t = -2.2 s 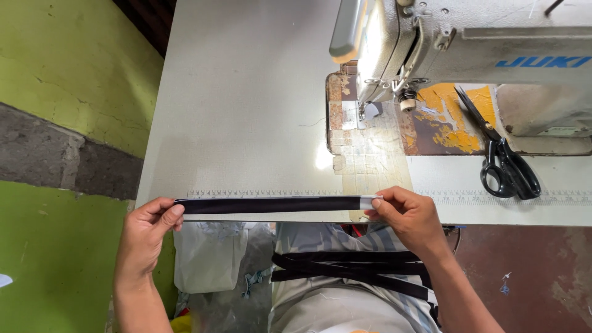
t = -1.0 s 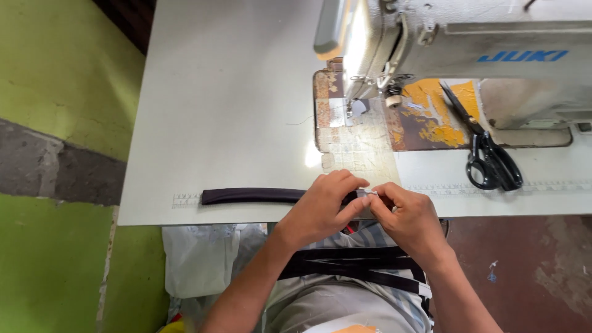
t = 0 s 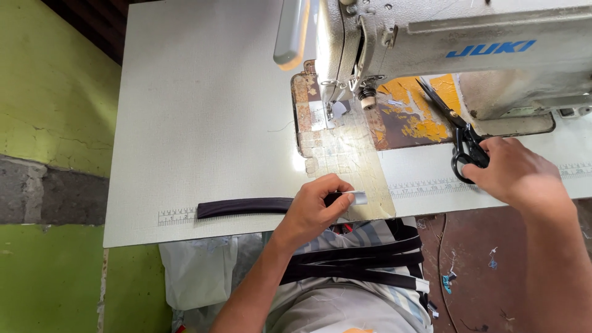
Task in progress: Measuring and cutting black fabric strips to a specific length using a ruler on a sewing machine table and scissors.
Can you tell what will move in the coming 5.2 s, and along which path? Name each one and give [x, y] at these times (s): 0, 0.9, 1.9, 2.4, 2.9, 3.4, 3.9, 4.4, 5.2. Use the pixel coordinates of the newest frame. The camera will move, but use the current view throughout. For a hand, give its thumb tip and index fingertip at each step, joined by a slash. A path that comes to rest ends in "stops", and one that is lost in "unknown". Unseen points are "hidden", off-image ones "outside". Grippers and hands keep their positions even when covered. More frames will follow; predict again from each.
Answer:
black fabric strip with white end: [281, 204] [272, 212] [271, 213] [234, 215] [243, 219] [259, 218] [262, 217] [307, 237] [245, 227]
black-handled scissors: [467, 134] [365, 248] [366, 247] [467, 125] stops
left hand: [351, 194]/[352, 201] [339, 180]/[332, 190] [337, 185]/[334, 194] [300, 187]/[298, 197] [315, 196]/[318, 198] [331, 202]/[333, 197] [332, 206]/[331, 209] [244, 257]/[240, 267] [162, 236]/[158, 228]
right hand: [466, 167]/[485, 145] [370, 291]/[372, 287] [367, 281]/[375, 281] [478, 156]/[472, 134] [357, 196]/[345, 189] [341, 204]/[337, 202] [346, 206]/[341, 205] [395, 211]/[396, 211] [335, 217]/[336, 222]

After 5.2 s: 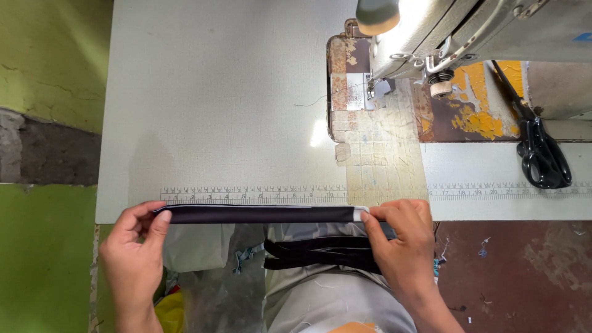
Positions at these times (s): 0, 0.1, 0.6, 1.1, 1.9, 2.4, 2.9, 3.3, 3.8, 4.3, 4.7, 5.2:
black fabric strip with white end: [264, 215] [260, 214] [264, 211] [272, 213] [277, 209] [277, 208] [273, 210] [268, 210] [273, 210] [279, 203] stops
left hand: [167, 215]/[162, 206] [164, 215]/[159, 206] [171, 213]/[160, 200] [167, 213]/[147, 204] [168, 208]/[152, 205] [170, 208]/[151, 204] [215, 202]/[201, 191] [351, 208]/[349, 201] [352, 212]/[350, 216] [366, 212]/[361, 198] [363, 206]/[360, 205] [363, 179]/[360, 186]
right hand: [366, 213]/[367, 220] [363, 212]/[365, 219] [361, 210]/[361, 209] [363, 218]/[361, 209] [369, 217]/[367, 202] [370, 217]/[367, 203] [365, 227]/[360, 212] [364, 231]/[362, 212] [381, 232]/[385, 213] [370, 211]/[371, 216] [374, 210]/[375, 213] [396, 180]/[393, 187]

